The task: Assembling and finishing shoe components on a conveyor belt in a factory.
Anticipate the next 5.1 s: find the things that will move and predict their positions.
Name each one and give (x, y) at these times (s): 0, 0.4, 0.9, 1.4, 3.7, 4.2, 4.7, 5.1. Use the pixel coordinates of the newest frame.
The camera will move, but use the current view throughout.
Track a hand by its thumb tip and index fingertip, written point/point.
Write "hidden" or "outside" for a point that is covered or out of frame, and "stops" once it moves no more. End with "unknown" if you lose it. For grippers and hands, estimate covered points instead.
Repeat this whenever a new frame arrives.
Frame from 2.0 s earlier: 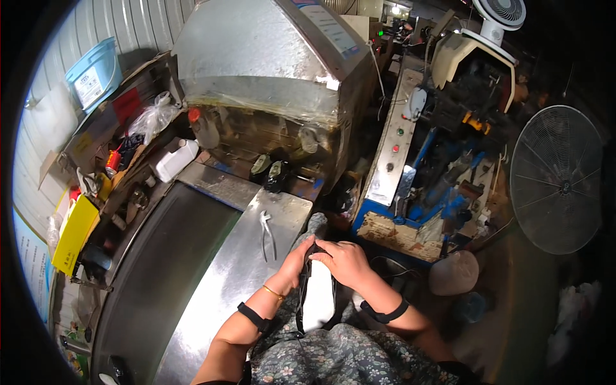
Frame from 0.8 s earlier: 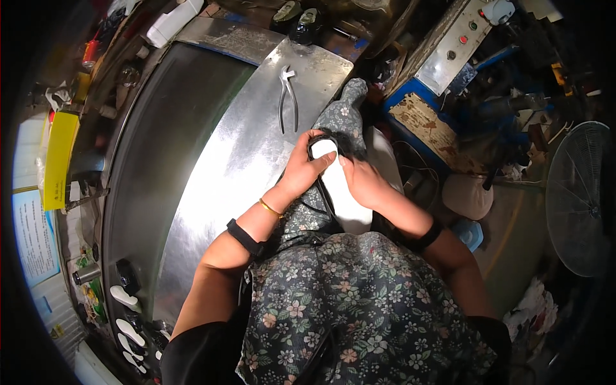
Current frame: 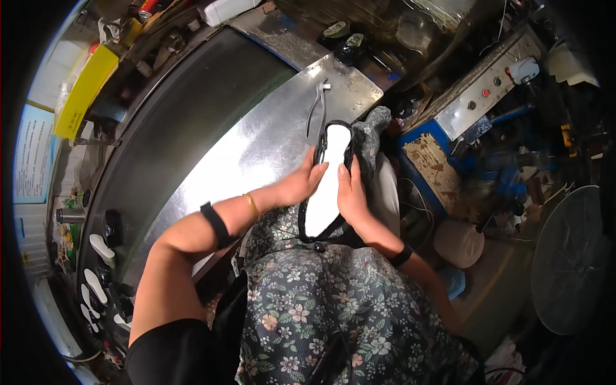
black loafer with white insole: (327, 181) (331, 182) (312, 184) (433, 152) hidden hidden hidden hidden
black loafer with white insole: hidden hidden hidden hidden (159, 185) (173, 165) (199, 130) (339, 178)
left hand: (324, 165)/(312, 145) (314, 112)/(336, 128) (304, 122)/(317, 132) (316, 186)/(321, 175) (162, 203)/(155, 196) (168, 183)/(151, 170) (191, 154)/(180, 150) (302, 146)/(353, 169)
right hand: (341, 167)/(354, 154) (370, 131)/(349, 146) (329, 131)/(335, 123) (440, 200)/(454, 163) (416, 195)/(416, 190) (407, 207)/(408, 204) (419, 198)/(418, 195) (368, 161)/(389, 118)

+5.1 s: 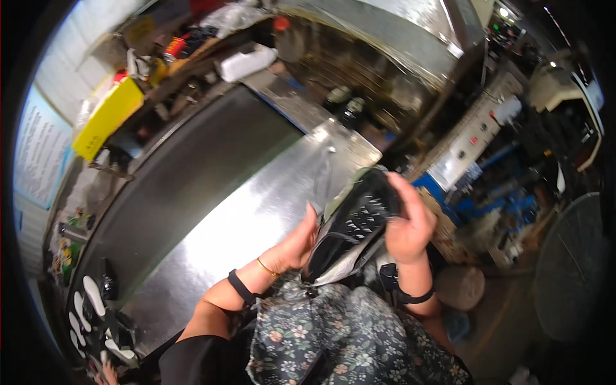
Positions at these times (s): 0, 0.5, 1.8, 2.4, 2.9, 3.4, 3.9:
black loafer with white insole: hidden hidden (546, 207) (546, 207) (546, 207) (546, 207) (504, 190)
black loafer with white insole: (352, 226) (371, 250) (340, 237) (339, 239) (346, 236) (278, 195) (286, 196)
left hand: (319, 202)/(360, 222) (381, 206)/(386, 212) (338, 213)/(328, 217) (349, 179)/(342, 195) (334, 262)/(331, 236) (274, 252)/(281, 226) (356, 243)/(358, 220)
right hand: (374, 213)/(390, 178) (376, 235)/(383, 214) (342, 229)/(357, 220) (375, 190)/(363, 198) (373, 183)/(358, 185) (518, 187)/(525, 180) (481, 224)/(509, 208)

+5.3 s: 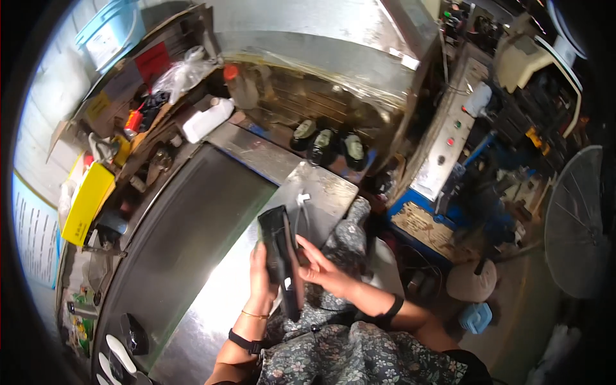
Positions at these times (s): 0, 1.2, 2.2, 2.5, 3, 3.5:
black loafer with white insole: (280, 262) (534, 174) hidden hidden (538, 153) (538, 153)
left hand: (263, 246)/(272, 237) (312, 296)/(309, 285) (262, 303)/(258, 293) (258, 305)/(251, 294) (278, 306)/(260, 290) (320, 304)/(316, 288)
right hand: (298, 272)/(298, 242) (513, 186)/(526, 167) unknown

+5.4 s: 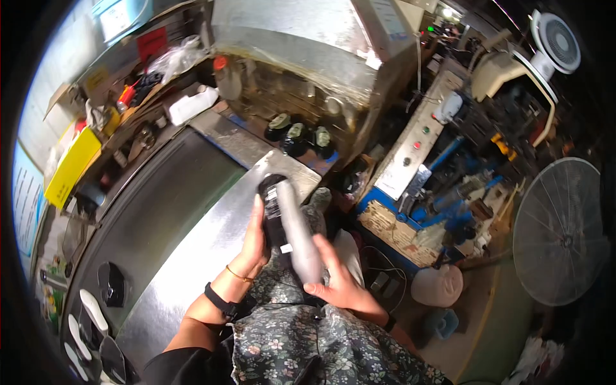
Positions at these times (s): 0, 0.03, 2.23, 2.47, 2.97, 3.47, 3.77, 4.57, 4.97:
black loafer with white insole: (291, 231) (277, 238) hidden hidden hidden hidden hidden hidden hidden
black loafer with white insole: hidden hidden (146, 318) (167, 297) (302, 278) (305, 272) stops
left hand: (258, 202)/(285, 202) (251, 203)/(278, 204) (156, 318)/(144, 324) (172, 308)/(170, 306) (317, 229)/(329, 247) (307, 218)/(319, 231) (306, 224)/(318, 230) (296, 241)/(293, 229) (298, 241)/(294, 229)
right hand: (320, 269)/(340, 231) (313, 276)/(323, 234) (283, 264)/(277, 260) (276, 259)/(271, 255) (303, 285)/(314, 248) (300, 244)/(308, 233) (299, 239)/(303, 228) (324, 241)/(300, 250) (303, 251)/(313, 256)

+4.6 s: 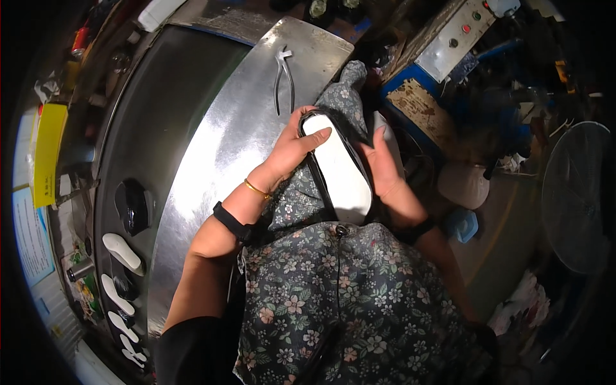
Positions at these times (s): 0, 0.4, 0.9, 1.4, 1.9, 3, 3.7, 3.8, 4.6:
black loafer with white insole: (338, 168) (337, 165) (333, 164) (327, 170) (336, 217) (358, 207) (372, 211) (371, 211) (355, 209)
metal lasting pliers: (284, 77) (284, 77) (284, 77) (284, 77) (284, 77) (425, 195) (393, 206) (393, 207) (401, 201)
left hand: (330, 133)/(323, 114) (332, 132)/(323, 114) (299, 120)/(303, 130) (315, 148)/(294, 124) (369, 218)/(370, 199) (375, 208)/(373, 189) (382, 196)/(385, 194) (386, 189)/(388, 193) (371, 213)/(371, 190)
right hand: (365, 131)/(333, 141) (338, 143)/(350, 148) (337, 146)/(340, 128) (333, 150)/(341, 125) (376, 205)/(369, 194) (422, 214)/(424, 216) (393, 220)/(396, 218) (391, 221)/(396, 218) (400, 209)/(401, 220)

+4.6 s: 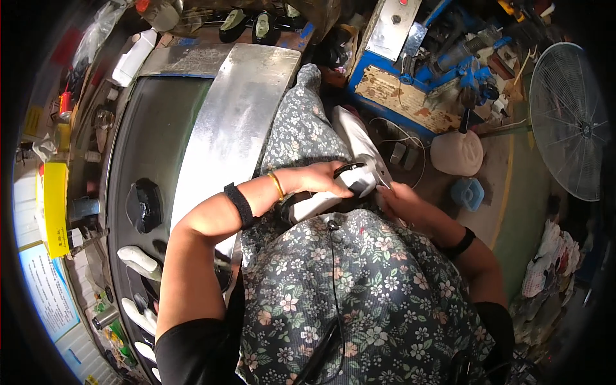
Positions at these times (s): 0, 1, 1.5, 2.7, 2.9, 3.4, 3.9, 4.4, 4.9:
black loafer with white insole: (331, 194) (312, 147) (456, 71) hidden hidden hidden (510, 7) hidden hidden
black loafer with white insole: hidden (189, 230) (189, 230) (188, 244) (201, 242) (190, 192) (312, 158) (312, 154) (309, 166)
metal lasting pliers: (377, 177) (233, 129) stops
left hand: (353, 197)/(351, 177) (284, 138)/(286, 128) (303, 172)/(299, 157) (194, 218)/(185, 218) (187, 220)/(179, 232) (228, 194)/(215, 157) (291, 97)/(308, 105) (303, 119)/(292, 98) (300, 133)/(290, 116)
right hand: (382, 186)/(388, 197) (348, 154)/(342, 140) (469, 114)/(481, 82) unknown

